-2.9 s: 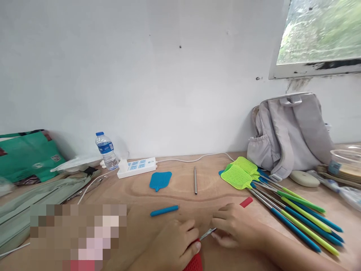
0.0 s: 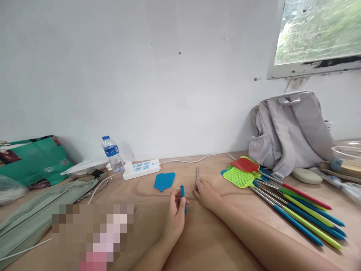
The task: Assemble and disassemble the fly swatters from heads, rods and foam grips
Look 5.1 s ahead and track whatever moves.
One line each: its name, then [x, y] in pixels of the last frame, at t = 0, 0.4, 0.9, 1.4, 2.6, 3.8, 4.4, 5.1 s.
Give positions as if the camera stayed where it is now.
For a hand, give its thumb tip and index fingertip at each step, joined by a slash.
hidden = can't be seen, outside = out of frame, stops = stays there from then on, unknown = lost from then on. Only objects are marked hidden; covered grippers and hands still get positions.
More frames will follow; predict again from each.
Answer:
blue fly swatter head: [165, 181] [165, 181] [165, 181] [165, 181] [165, 181] [174, 179] [171, 192] [178, 193]
telescopic metal rod: [197, 178] [205, 183] [231, 197] [230, 202] [224, 205] [209, 206] [196, 221] [200, 220]
blue foam grip: [183, 199] [191, 197] [195, 210] [195, 217] [201, 219] [217, 254] [221, 260] [228, 257]
left hand: [183, 196]/[183, 193] [191, 197]/[193, 199] [200, 209]/[203, 206] [202, 218]/[206, 212] [206, 220]/[212, 216] [170, 191]/[167, 181] [184, 200]/[180, 199] [190, 205]/[187, 204]
right hand: [196, 190]/[195, 188] [210, 184]/[208, 189] [222, 189]/[221, 199] [219, 201]/[212, 202] [217, 200]/[214, 208] [206, 215]/[202, 207] [199, 238]/[192, 234] [200, 231]/[199, 237]

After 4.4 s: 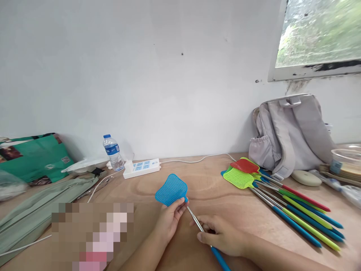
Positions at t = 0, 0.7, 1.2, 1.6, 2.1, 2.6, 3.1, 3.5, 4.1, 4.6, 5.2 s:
blue fly swatter head: [171, 191] [178, 193] [180, 192] [180, 191] [188, 182] [244, 169] [232, 189] stops
telescopic metal rod: [196, 221] [200, 220] [202, 218] [208, 221] [219, 205] [271, 183] [267, 200] stops
blue foam grip: [221, 259] [228, 256] [232, 253] [237, 251] [240, 221] [278, 219] [313, 217] stops
left hand: [184, 199]/[180, 198] [190, 205]/[187, 203] [194, 206]/[192, 205] [195, 205]/[194, 205] [184, 198]/[184, 197] [182, 199]/[181, 197] [204, 239]/[207, 241] [204, 233]/[207, 239] [197, 223]/[197, 230] [191, 222]/[189, 229] [186, 222]/[186, 227]
right hand: [199, 237]/[192, 233] [199, 230]/[198, 236] [201, 222]/[196, 231] [202, 214]/[196, 229] [229, 216]/[223, 212] [284, 192]/[280, 195] [213, 242]/[214, 245] [212, 230]/[213, 235] [214, 230]/[215, 235] [216, 224]/[221, 229] [231, 210]/[228, 208]

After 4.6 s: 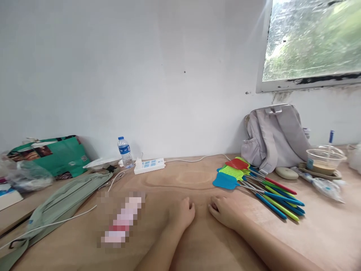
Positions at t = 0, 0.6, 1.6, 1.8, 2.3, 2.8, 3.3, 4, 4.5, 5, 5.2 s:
blue fly swatter head: [226, 181] [226, 181] [185, 192] [183, 192] [158, 186] [169, 179] stops
telescopic metal rod: [252, 189] [252, 189] [205, 197] [199, 203] [203, 200] [221, 190] [229, 192] [229, 191] [229, 195] [228, 192] [223, 190]
blue foam grip: [284, 198] [284, 198] [248, 213] [246, 213] [242, 213] [238, 213] [234, 219] [226, 216] [215, 213] [212, 203] [207, 201]
left hand: [192, 205]/[190, 211] [188, 206]/[188, 209] [199, 193]/[205, 194] [191, 189]/[198, 194] [167, 184]/[170, 185] [171, 177]/[173, 178] [171, 187]/[168, 179] [179, 192]/[178, 186] [178, 190]/[176, 185] [211, 207]/[214, 201] [208, 203]/[211, 201]
right hand: [211, 206]/[215, 211] [224, 196]/[221, 196] [212, 200]/[203, 196] [203, 203]/[198, 203] [201, 199]/[203, 207] [215, 185]/[215, 189] [222, 180]/[225, 182] [223, 180]/[228, 183] [236, 178]/[235, 190] [232, 181]/[228, 187] [211, 185]/[217, 192]

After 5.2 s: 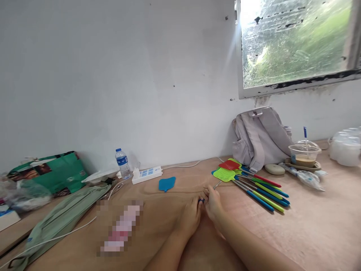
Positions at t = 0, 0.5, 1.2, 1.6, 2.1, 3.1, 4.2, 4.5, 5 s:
red fly swatter head: [230, 165] [230, 165] [230, 165] [230, 165] [230, 165] [230, 165] [216, 155] [212, 152] [252, 180]
telescopic metal rod: [247, 172] [247, 172] [247, 172] [247, 172] [247, 172] [247, 172] [219, 178] [210, 181] [231, 198]
red foam grip: [267, 181] [267, 181] [267, 181] [267, 181] [267, 181] [267, 181] [224, 199] [207, 207] [215, 209]
telescopic metal rod: [214, 189] [214, 186] [210, 187] [201, 187] [190, 186] [188, 180] stops
blue foam grip: [201, 202] [206, 200] [178, 205] [174, 210] [174, 210] [174, 205] [172, 202] stops
left hand: [201, 203]/[205, 201] [206, 197]/[208, 206] [183, 206]/[185, 204] [171, 194]/[173, 191] [169, 193]/[170, 189] [170, 208]/[177, 205] [182, 199]/[185, 193] [209, 205]/[209, 201] [218, 212]/[221, 217]
right hand: [203, 185]/[210, 192] [204, 180]/[211, 185] [209, 191]/[204, 184] [204, 203]/[200, 196] [193, 199]/[186, 194] [196, 197]/[187, 189] unknown

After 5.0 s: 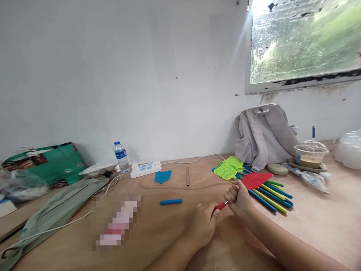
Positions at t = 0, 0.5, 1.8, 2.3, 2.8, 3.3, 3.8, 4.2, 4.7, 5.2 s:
red fly swatter head: [256, 180] [254, 180] [263, 169] [254, 171] [240, 168] [211, 178] [192, 182] [186, 184] [185, 181] [184, 179]
telescopic metal rod: [232, 197] [231, 199] [239, 198] [234, 203] [233, 208] [223, 230] [212, 197] [207, 197] [207, 195] [206, 192]
red foam grip: [218, 209] [213, 215] [174, 207] [173, 206] [173, 207] [173, 255] stops
left hand: [218, 211]/[221, 216] [217, 207]/[217, 221] [171, 212]/[179, 205] [171, 209]/[179, 203] [176, 207]/[181, 204] [209, 194]/[199, 186] [198, 184]/[194, 182] [190, 185]/[186, 182] [187, 183]/[184, 181] [185, 180]/[182, 178]
right hand: [231, 182]/[240, 194] [229, 181]/[238, 195] [245, 175]/[254, 185] [240, 178]/[248, 188] [235, 178]/[238, 184] [209, 190]/[211, 202] [207, 195]/[210, 201] [204, 196]/[203, 202] [202, 193]/[209, 203] [205, 192]/[203, 196]

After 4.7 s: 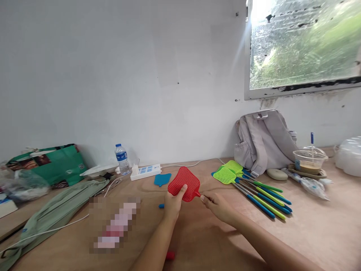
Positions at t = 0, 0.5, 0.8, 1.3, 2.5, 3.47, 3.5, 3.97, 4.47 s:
red fly swatter head: [184, 184] [183, 182] [181, 183] [154, 184] [161, 179] stops
telescopic metal rod: [205, 198] [205, 196] [205, 197] [223, 190] [229, 190] [189, 179] [188, 179] stops
red foam grip: [169, 256] [169, 256] [169, 256] [169, 256] [171, 215] [171, 202] [171, 202] [169, 203] [168, 204]
left hand: [186, 186]/[184, 184] [185, 183]/[182, 181] [185, 183]/[181, 181] [155, 179]/[155, 182] [171, 219]/[180, 218] [170, 208]/[176, 201] [169, 208]/[176, 201] [166, 210]/[174, 200] [166, 210]/[174, 199]
right hand: [200, 197]/[207, 206] [204, 196]/[202, 200] [200, 196]/[206, 204] [217, 184]/[223, 194] [230, 176]/[229, 185] [191, 188]/[190, 176] [191, 188]/[189, 177] [193, 195]/[188, 182] [213, 209]/[204, 206]

